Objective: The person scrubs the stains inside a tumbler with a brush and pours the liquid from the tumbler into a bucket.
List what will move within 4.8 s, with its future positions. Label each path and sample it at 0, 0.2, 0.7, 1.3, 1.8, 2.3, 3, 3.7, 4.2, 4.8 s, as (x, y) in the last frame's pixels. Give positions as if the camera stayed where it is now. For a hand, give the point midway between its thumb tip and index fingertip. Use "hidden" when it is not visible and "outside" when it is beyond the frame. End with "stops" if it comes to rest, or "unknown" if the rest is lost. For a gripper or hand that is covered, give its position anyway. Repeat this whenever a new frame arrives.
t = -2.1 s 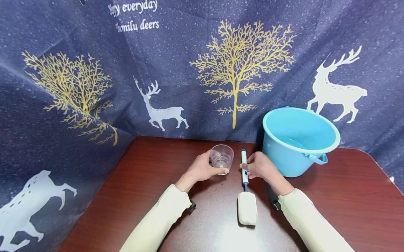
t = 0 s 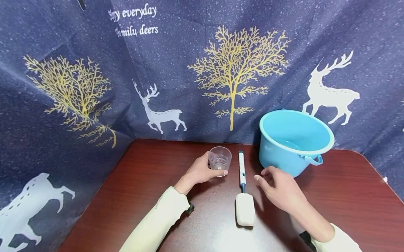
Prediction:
right hand: (258, 177) (266, 173) (294, 154) (328, 134) (343, 126) (338, 127) (329, 130) stops

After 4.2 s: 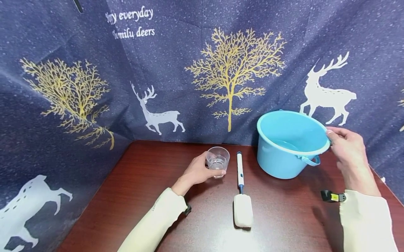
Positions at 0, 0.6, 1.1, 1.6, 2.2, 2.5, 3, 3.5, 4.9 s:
clear plastic tumbler: (218, 162) (218, 159) (225, 153) (234, 149) (240, 143) (245, 138) (249, 134) (253, 130) (257, 127)
left hand: (219, 165) (220, 162) (227, 157) (236, 152) (242, 146) (246, 141) (252, 136) (256, 132) (260, 130)

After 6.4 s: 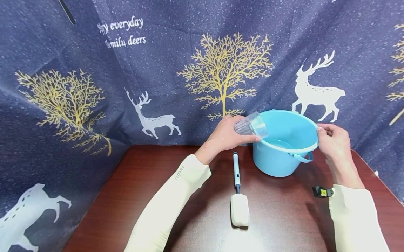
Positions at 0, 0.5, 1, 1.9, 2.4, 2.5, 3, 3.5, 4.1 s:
clear plastic tumbler: (251, 127) (252, 126) (254, 126) (258, 125) (260, 125) (261, 125) (261, 125) (260, 125) (257, 126)

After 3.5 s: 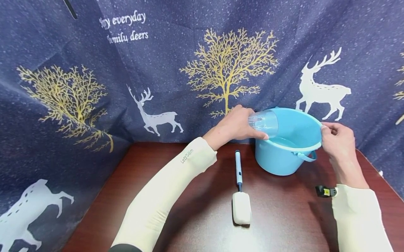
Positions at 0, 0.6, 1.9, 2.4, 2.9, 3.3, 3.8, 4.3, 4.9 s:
clear plastic tumbler: (264, 123) (261, 124) (250, 129) (238, 139) (225, 147) (222, 154) (220, 159) stops
left hand: (260, 125) (258, 125) (253, 131) (240, 139) (226, 149) (223, 156) (221, 160) stops

